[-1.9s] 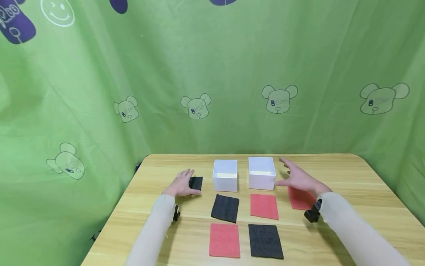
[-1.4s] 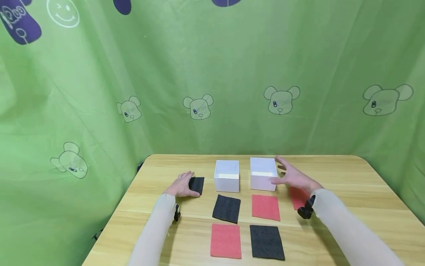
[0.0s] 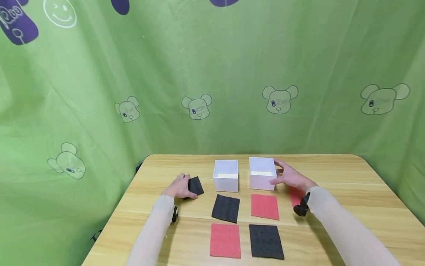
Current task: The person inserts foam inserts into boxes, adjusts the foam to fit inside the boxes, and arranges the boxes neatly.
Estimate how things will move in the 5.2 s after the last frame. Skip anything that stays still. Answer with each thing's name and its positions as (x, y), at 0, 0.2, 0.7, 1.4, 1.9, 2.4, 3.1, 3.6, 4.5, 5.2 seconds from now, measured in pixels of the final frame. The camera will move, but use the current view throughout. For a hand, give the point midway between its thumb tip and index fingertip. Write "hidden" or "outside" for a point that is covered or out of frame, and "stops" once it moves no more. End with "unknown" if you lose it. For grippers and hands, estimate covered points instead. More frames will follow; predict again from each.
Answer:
black foam square: (195, 185) (194, 185) (191, 171) (219, 163) (236, 166) (245, 165) (257, 169) (261, 171) stops
left hand: (205, 184) (204, 184) (202, 171) (229, 163) (247, 166) (255, 165) (266, 169) (270, 170) stops

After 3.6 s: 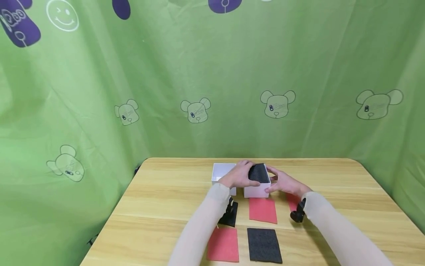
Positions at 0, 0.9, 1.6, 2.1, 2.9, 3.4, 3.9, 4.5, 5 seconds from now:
left hand: (268, 173) (269, 173) (269, 172) (271, 173) (272, 175) (264, 175) (259, 174) (257, 172) (239, 177)

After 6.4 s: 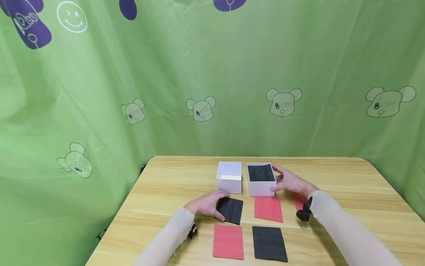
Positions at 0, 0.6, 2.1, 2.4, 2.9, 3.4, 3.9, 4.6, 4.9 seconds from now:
black foam square: (230, 211) (230, 210) (238, 203) (242, 198) (247, 176) (253, 170) (262, 171) stops
left hand: (238, 205) (237, 207) (245, 201) (249, 195) (252, 175) (260, 169) (268, 170) (270, 173) (271, 173)

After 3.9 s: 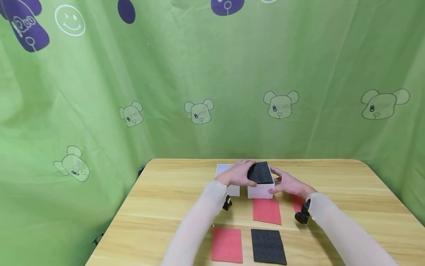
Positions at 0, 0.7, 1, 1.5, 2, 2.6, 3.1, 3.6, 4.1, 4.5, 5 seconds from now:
left hand: (266, 172) (268, 175) (269, 175) (271, 175) (268, 176) (271, 176) (273, 176) (275, 176) stops

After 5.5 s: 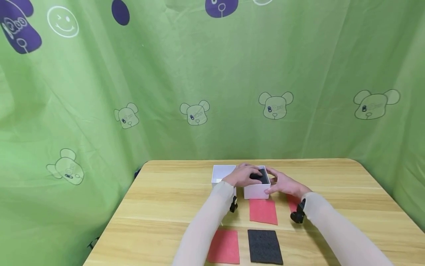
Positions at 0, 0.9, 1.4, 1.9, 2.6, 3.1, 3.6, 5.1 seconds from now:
left hand: (271, 178) (262, 177) (261, 177) (258, 175) (254, 189) (264, 221) (270, 245) (274, 245)

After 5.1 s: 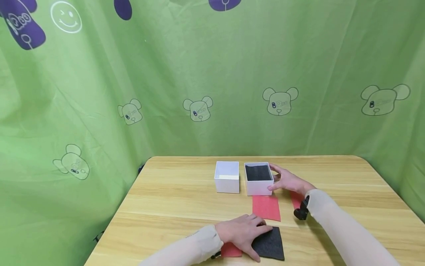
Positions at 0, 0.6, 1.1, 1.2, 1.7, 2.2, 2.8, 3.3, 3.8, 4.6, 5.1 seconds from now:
black foam square: (268, 243) (269, 245) (269, 245) (270, 244) (268, 225) (262, 199) (256, 174) (258, 170) (260, 170) stops
red foam square: (230, 250) (230, 248) (230, 248) (229, 248) (224, 240) stops
left hand: (277, 242) (278, 243) (278, 241) (279, 241) (275, 223) (269, 201) (263, 177) (264, 172) (267, 172) stops

